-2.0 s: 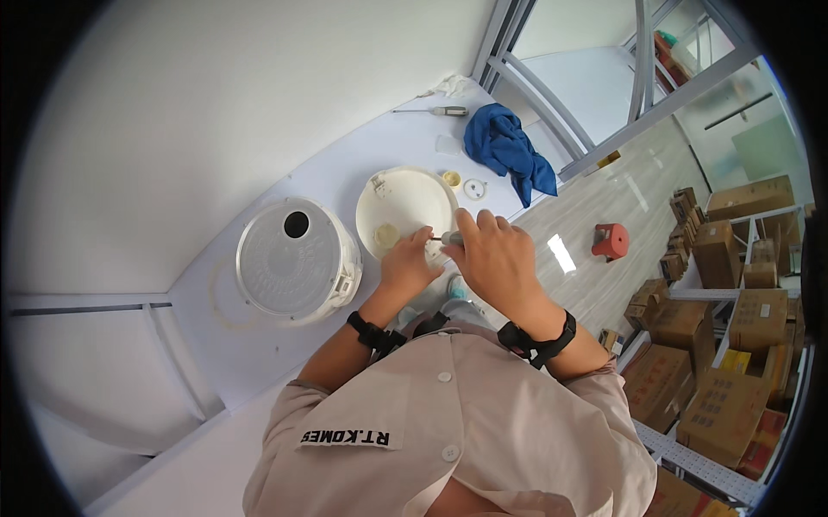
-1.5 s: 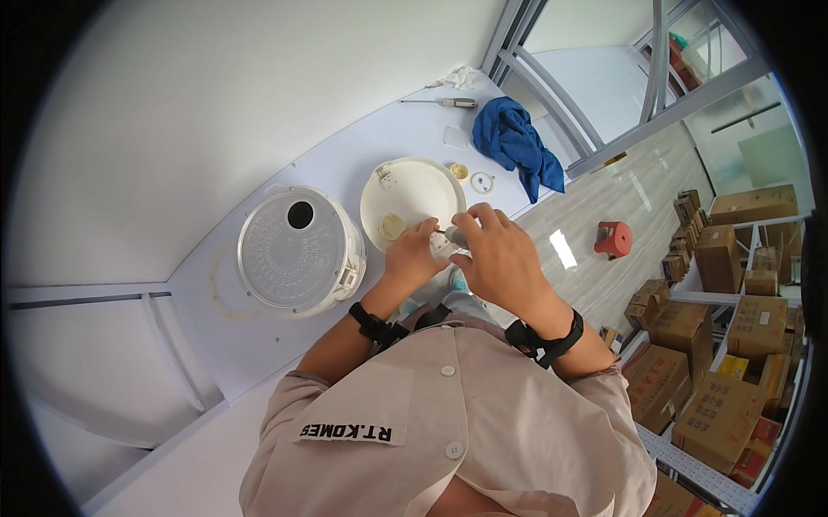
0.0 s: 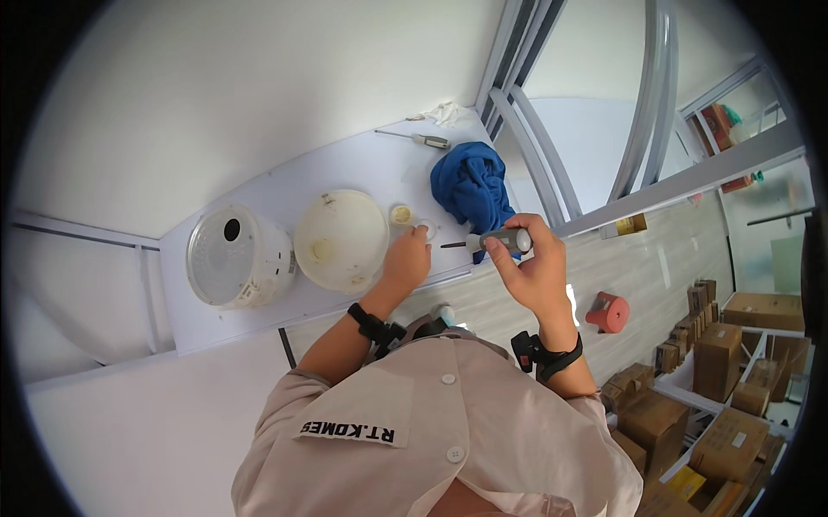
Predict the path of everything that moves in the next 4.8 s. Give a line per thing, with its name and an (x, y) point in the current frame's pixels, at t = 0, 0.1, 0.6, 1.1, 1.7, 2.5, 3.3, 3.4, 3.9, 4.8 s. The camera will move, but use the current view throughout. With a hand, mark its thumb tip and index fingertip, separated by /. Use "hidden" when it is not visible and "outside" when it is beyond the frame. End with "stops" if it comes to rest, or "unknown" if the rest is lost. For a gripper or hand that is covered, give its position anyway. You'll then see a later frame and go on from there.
gray-handled screwdriver with black shaft: (492, 242) (498, 239) (495, 232) (444, 232) (370, 265) (367, 276) (365, 263) (366, 260) (356, 262) (347, 270)
left hand: (430, 247)/(427, 236) (427, 241)/(424, 237) (431, 231)/(428, 230) (394, 245)/(390, 239) (355, 273)/(354, 266) (361, 275)/(360, 271) (367, 285)/(361, 268) (368, 292)/(359, 267) stops
right hand: (489, 243)/(506, 227) (493, 242)/(509, 224) (492, 238)/(506, 220) (442, 234)/(459, 214) (370, 269)/(380, 249) (370, 281)/(377, 263) (367, 270)/(369, 245) (369, 268)/(373, 242) (359, 270)/(360, 245) (345, 281)/(344, 259)

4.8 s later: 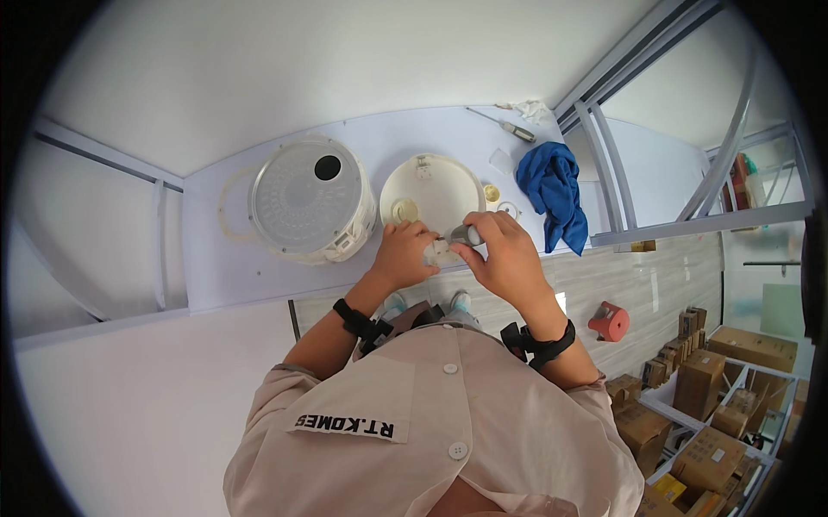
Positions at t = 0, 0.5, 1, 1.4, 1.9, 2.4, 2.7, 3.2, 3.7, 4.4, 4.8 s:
gray-handled screwdriver with black shaft: (464, 235) (474, 245) (483, 250) (473, 262) (476, 260) (473, 256) (477, 255) (468, 253) (469, 249) (478, 244) (517, 225)
left hand: (435, 270)/(435, 240) (454, 260)/(446, 238) (458, 267)/(448, 240) (439, 265)/(449, 236) (438, 262)/(448, 236) (438, 262)/(448, 237) (438, 263)/(448, 237) (439, 262)/(448, 236) (438, 260)/(448, 236) (441, 262)/(449, 232) (450, 271)/(454, 227)
right hand: (457, 247)/(466, 223) (465, 254)/(482, 227) (487, 263)/(501, 246) (471, 278)/(489, 255) (468, 276)/(491, 252) (461, 258)/(487, 241) (470, 262)/(491, 244) (458, 265)/(480, 241) (463, 263)/(482, 253) (474, 260)/(486, 239) (510, 235)/(520, 212)

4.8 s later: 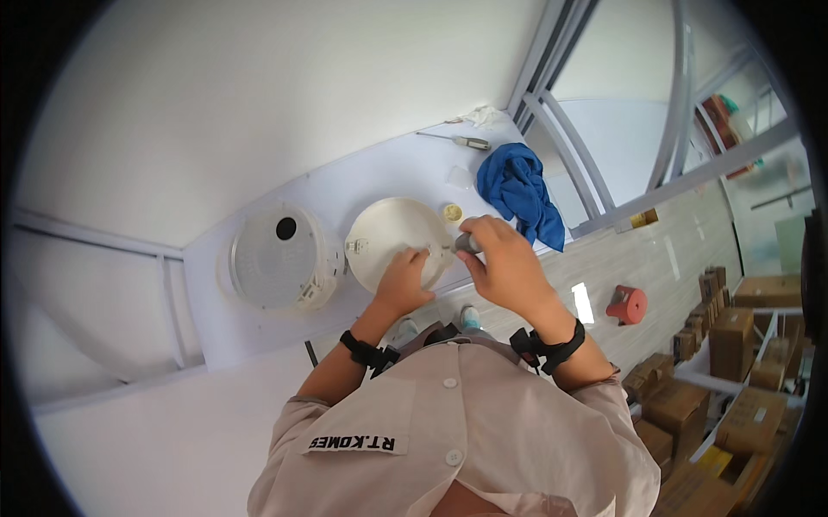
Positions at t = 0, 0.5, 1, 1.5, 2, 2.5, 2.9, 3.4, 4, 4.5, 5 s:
gray-handled screwdriver with black shaft: (466, 243) (504, 219) (499, 225) (556, 224) (580, 234) (577, 205) (559, 208) (524, 223) (442, 261) stops
left hand: (432, 295)/(428, 253) (435, 291)/(427, 254) (439, 284)/(433, 262) (484, 245)/(481, 233) (481, 227)/(479, 226) (487, 226)/(487, 222) (459, 238)/(459, 224) (423, 246)/(429, 236) (418, 282)/(416, 276) (424, 304)/(419, 279) (420, 309)/(419, 276)
right hand: (462, 254)/(464, 230) (505, 228)/(511, 204) (504, 233)/(508, 209) (552, 228)/(565, 195) (574, 242)/(587, 214) (584, 215)/(601, 187) (585, 208)/(600, 176) (550, 224)/(570, 188) (435, 275)/(443, 234) (428, 276)/(438, 241) (429, 276)/(441, 241)

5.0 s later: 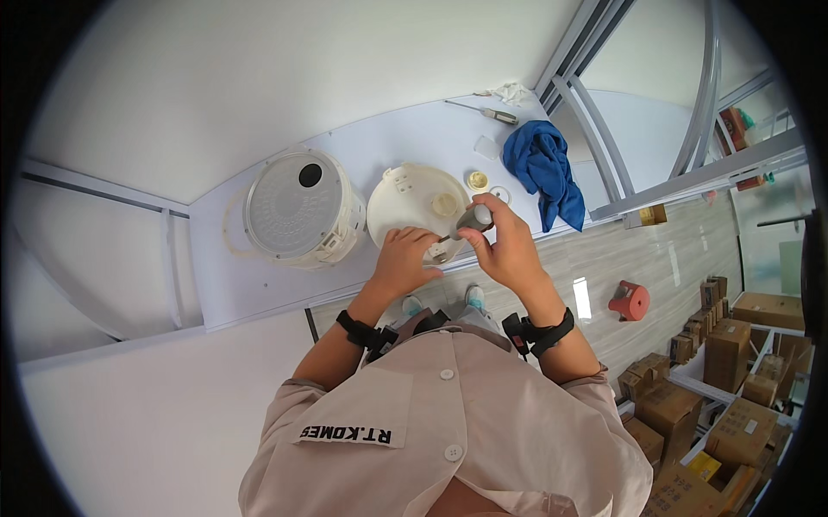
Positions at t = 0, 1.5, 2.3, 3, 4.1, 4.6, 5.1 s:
gray-handled screwdriver with black shaft: (470, 222) (453, 237) (455, 244) (455, 239) (453, 223) (445, 227) (449, 222)
left hand: (437, 275)/(439, 241) (438, 270)/(439, 242) (439, 269)/(440, 243) (438, 270)/(439, 244) (440, 270)/(442, 242) (440, 269)/(440, 244) (447, 260)/(441, 235)
right hand: (458, 234)/(473, 199) (438, 248)/(455, 215) (448, 250)/(464, 224) (449, 251)/(458, 223) (453, 238)/(455, 212) (439, 238)/(447, 218) (441, 234)/(444, 205)

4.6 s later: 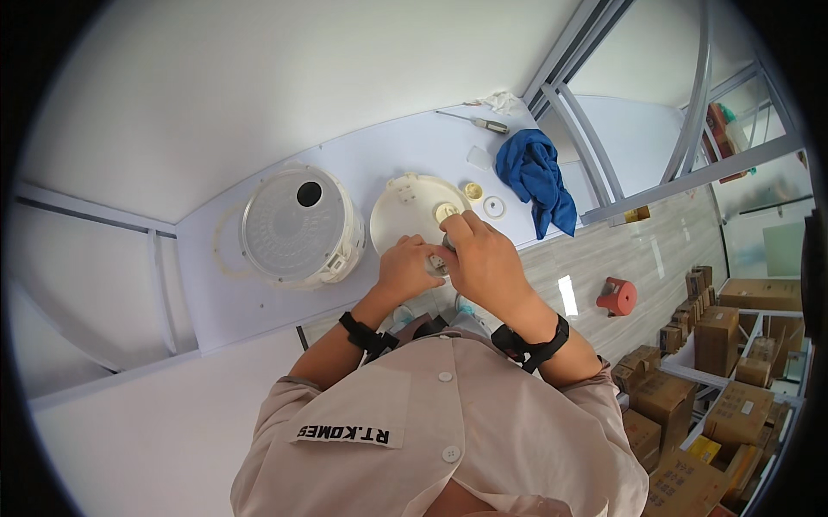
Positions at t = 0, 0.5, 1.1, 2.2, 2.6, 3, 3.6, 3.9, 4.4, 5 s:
gray-handled screwdriver with black shaft: (448, 243) (455, 240) (562, 204) (595, 195) (605, 189) (595, 192) (571, 184) (546, 186) (510, 205) (479, 229)
left hand: (438, 281)/(437, 256) (444, 271)/(436, 247) (484, 234)/(480, 220) (493, 204)/(490, 203) (496, 198)/(497, 194) (483, 201)/(490, 195) (460, 210)/(467, 204) (442, 222)/(448, 216) (441, 243)/(446, 233) (438, 255)/(436, 249)
right hand: (442, 254)/(450, 234) (447, 251)/(450, 222) (554, 207)/(568, 185) (588, 204)/(602, 185) (610, 195)/(623, 176) (603, 198)/(618, 176) (586, 187)/(589, 160) (568, 191)/(567, 159) (521, 203)/(523, 168) (484, 235)/(483, 206)

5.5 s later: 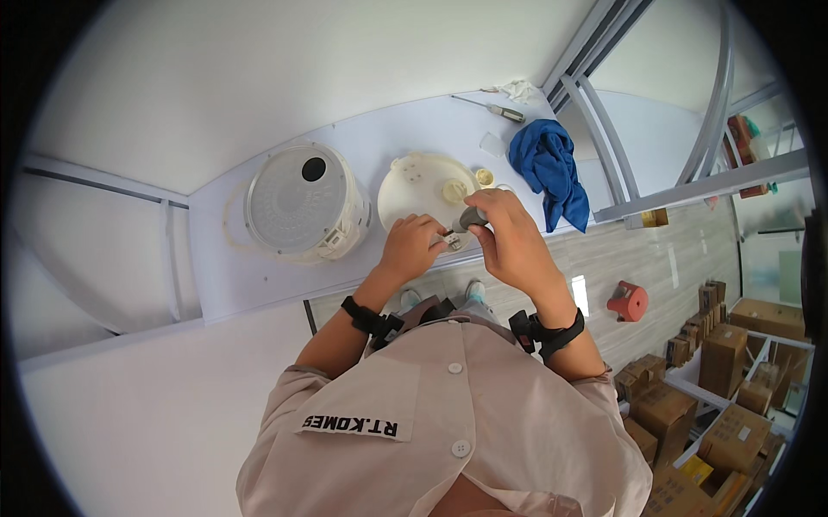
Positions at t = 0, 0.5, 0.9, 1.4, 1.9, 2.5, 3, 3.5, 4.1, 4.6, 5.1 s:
gray-handled screwdriver with black shaft: (470, 220) (470, 220) (473, 219) (469, 232) (470, 227) (472, 222) (477, 221) (480, 214) (486, 221) (486, 216) (489, 213)
left hand: (444, 247)/(440, 237) (449, 271)/(444, 236) (447, 265)/(447, 237) (449, 259)/(445, 236) (460, 251)/(449, 238) (462, 257)/(454, 236) stops
right hand: (475, 228)/(469, 200) (476, 226)/(470, 199) (477, 227)/(473, 200) (455, 244)/(467, 215) (448, 251)/(437, 223) (469, 239)/(470, 204) (474, 233)/(481, 207) (471, 222)/(484, 197) (473, 224)/(489, 199) (473, 225)/(488, 189) (479, 221)/(492, 193)

